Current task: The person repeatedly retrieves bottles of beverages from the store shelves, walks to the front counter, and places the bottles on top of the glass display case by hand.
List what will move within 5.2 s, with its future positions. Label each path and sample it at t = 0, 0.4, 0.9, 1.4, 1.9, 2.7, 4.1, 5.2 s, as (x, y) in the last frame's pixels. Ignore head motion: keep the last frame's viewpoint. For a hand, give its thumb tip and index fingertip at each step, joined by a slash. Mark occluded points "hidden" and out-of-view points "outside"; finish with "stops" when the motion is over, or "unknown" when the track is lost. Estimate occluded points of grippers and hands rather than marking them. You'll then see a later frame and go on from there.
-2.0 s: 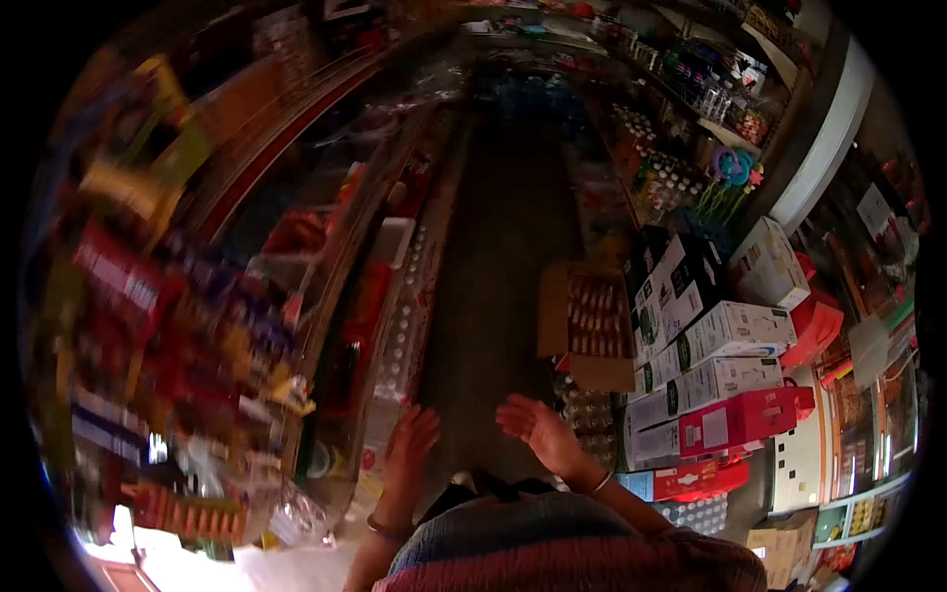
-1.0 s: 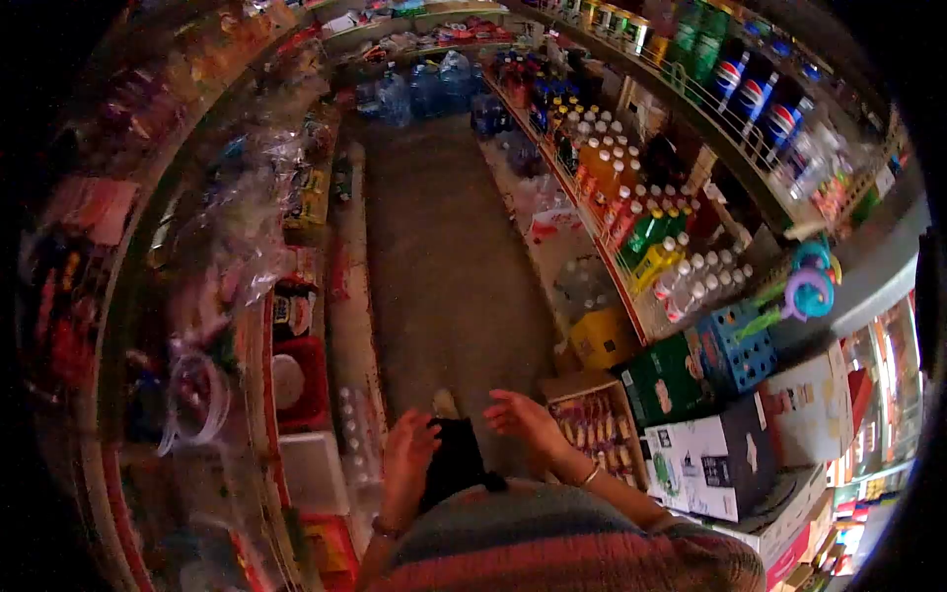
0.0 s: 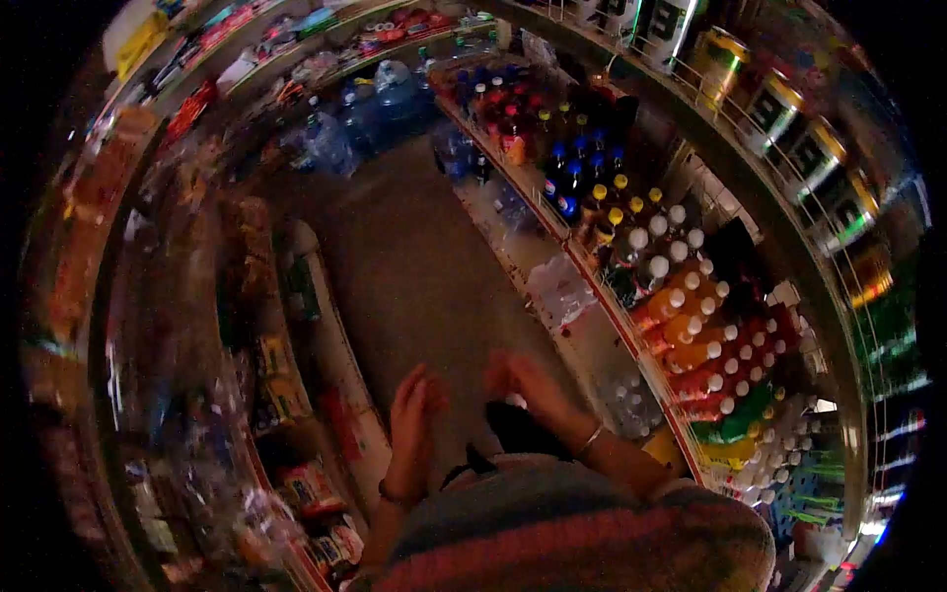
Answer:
green-capped tea bottle: (542, 133) (542, 133) (536, 121) (544, 153) (514, 147) (533, 482) outside hidden
left hand: (420, 385)/(421, 369) (475, 224)/(479, 222) (499, 129)/(507, 134) (541, 145)/(547, 142) (503, 153)/(512, 154) (547, 433)/(528, 463) outside unknown
right hand: (512, 359)/(491, 357) (541, 205)/(529, 203) (525, 115)/(532, 101) (539, 134)/(548, 124) (507, 115)/(514, 103) (503, 505)/(545, 553) unknown

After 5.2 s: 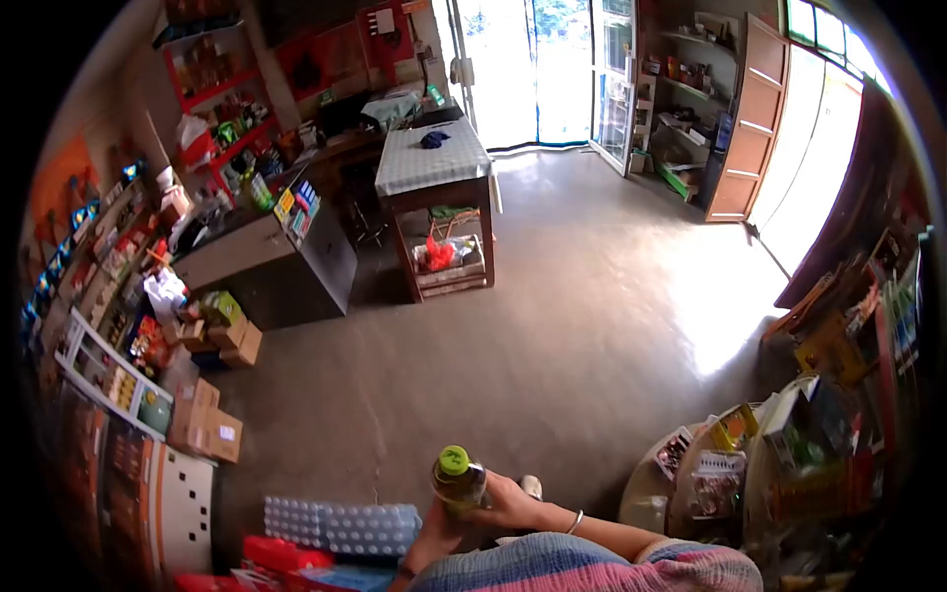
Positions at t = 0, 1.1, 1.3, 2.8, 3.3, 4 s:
green-capped tea bottle: (459, 482) (326, 241) (323, 227) (263, 181) (265, 182) hidden
left hand: (452, 490)/(470, 477) (320, 252)/(332, 252) (315, 240)/(325, 240) (274, 186)/(264, 187) (283, 194)/(274, 190) (340, 207)/(349, 206)
right hand: (466, 513)/(459, 476) (326, 254)/(327, 240) (324, 239)/(324, 228) (267, 190)/(272, 182) (291, 197)/(294, 194) (352, 222)/(355, 224)

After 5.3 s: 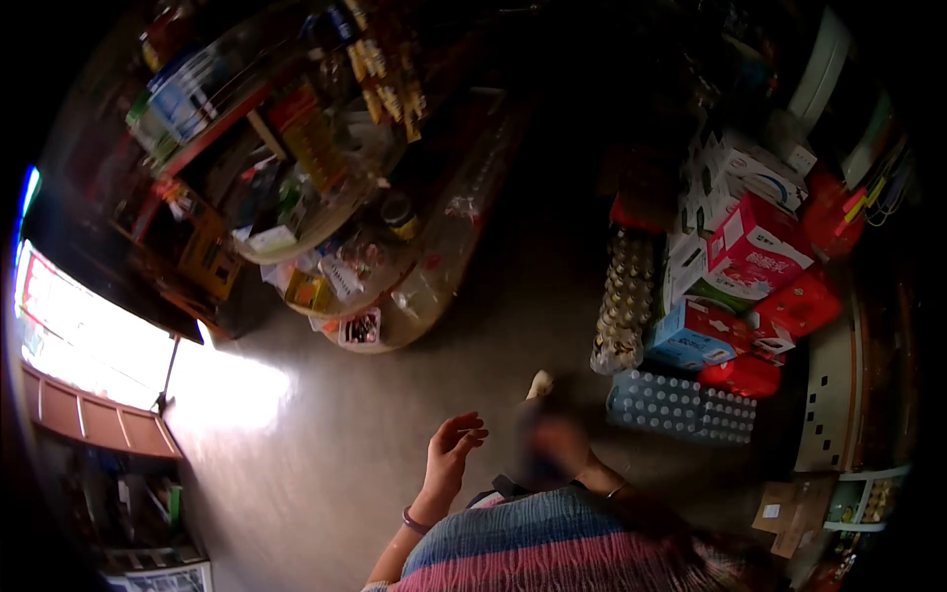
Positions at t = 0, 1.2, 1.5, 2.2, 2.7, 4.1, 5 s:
left hand: (475, 433)/(476, 415) (534, 77)/(537, 78) (557, 65)/(559, 67) (589, 36)/(590, 38) (599, 20)/(601, 21) (677, 36)/(680, 40) (671, 37)/(675, 36)
right hand: (541, 431)/(531, 428) (560, 89)/(556, 93) (581, 81)/(577, 84) (601, 37)/(599, 39) (613, 27)/(612, 29) (680, 29)/(684, 31) (674, 31)/(677, 31)

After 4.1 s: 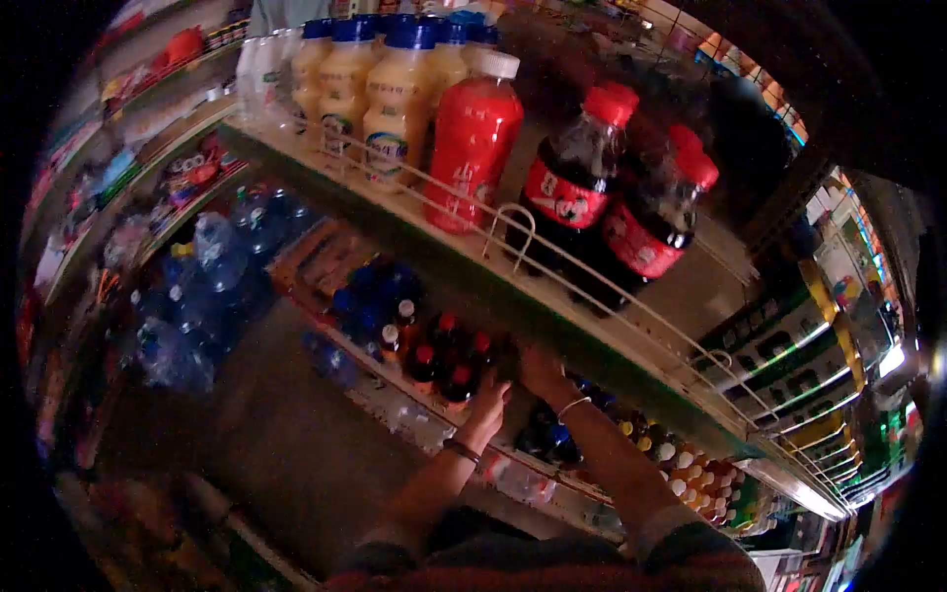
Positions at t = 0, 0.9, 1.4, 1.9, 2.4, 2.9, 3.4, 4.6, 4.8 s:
green-capped tea bottle: (511, 364) (515, 393) (609, 578) outside outside hidden hidden hidden hidden
left hand: (506, 383)/(498, 367) (515, 420)/(503, 388) (572, 579)/(584, 544) outside outside outside unknown
right hand: (513, 362)/(515, 342) (520, 404)/(519, 387) (615, 585)/(635, 564) outside outside unknown

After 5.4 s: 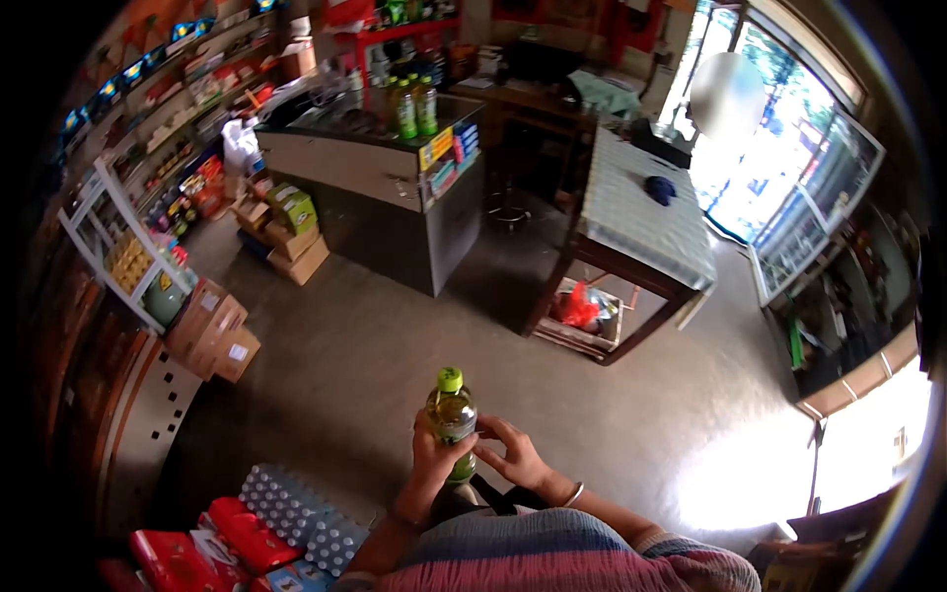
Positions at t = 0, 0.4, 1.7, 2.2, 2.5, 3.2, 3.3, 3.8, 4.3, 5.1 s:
green-capped tea bottle: (451, 422) (440, 262) (415, 116) (414, 115) (414, 115) hidden hidden hidden hidden hidden
left hand: (474, 436)/(453, 411) (457, 276)/(440, 264) (412, 135)/(404, 128) (411, 146)/(406, 131) (455, 186)/(463, 168) (615, 475)/(641, 473) (631, 513)/(656, 513) outside unknown
right hand: (475, 453)/(476, 418) (445, 301)/(452, 274) (415, 130)/(426, 113) (433, 167)/(448, 154) (464, 219)/(483, 210) (557, 517)/(567, 527) (568, 548)/(577, 557) outside unknown

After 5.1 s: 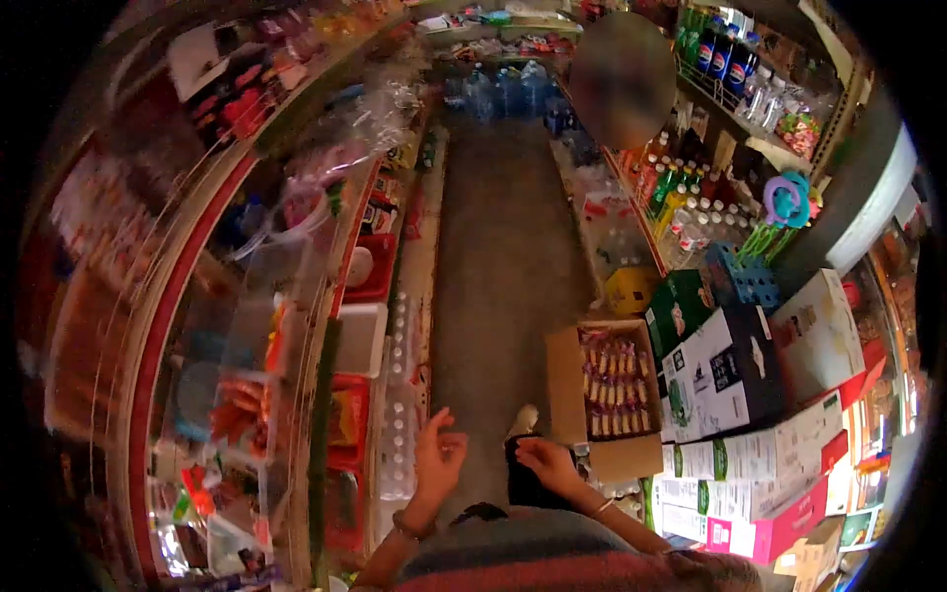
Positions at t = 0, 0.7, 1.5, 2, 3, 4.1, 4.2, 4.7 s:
green-capped tea bottle: hidden hidden hidden (602, 55) hidden (547, 76) (543, 82) (568, 122)
left hand: (462, 441)/(445, 412) (500, 205)/(495, 190) (519, 108)/(520, 106) (554, 84)/(556, 84) (601, 91)/(604, 93) (542, 88)/(557, 101) (531, 97)/(546, 107) (551, 146)/(561, 162)
right hand: (520, 454)/(521, 445) (530, 205)/(530, 202) (539, 125)/(540, 128) (587, 70)/(588, 68) (606, 78)/(610, 79) (540, 74)/(555, 75) (538, 83)/(552, 85) (568, 133)/(577, 151)

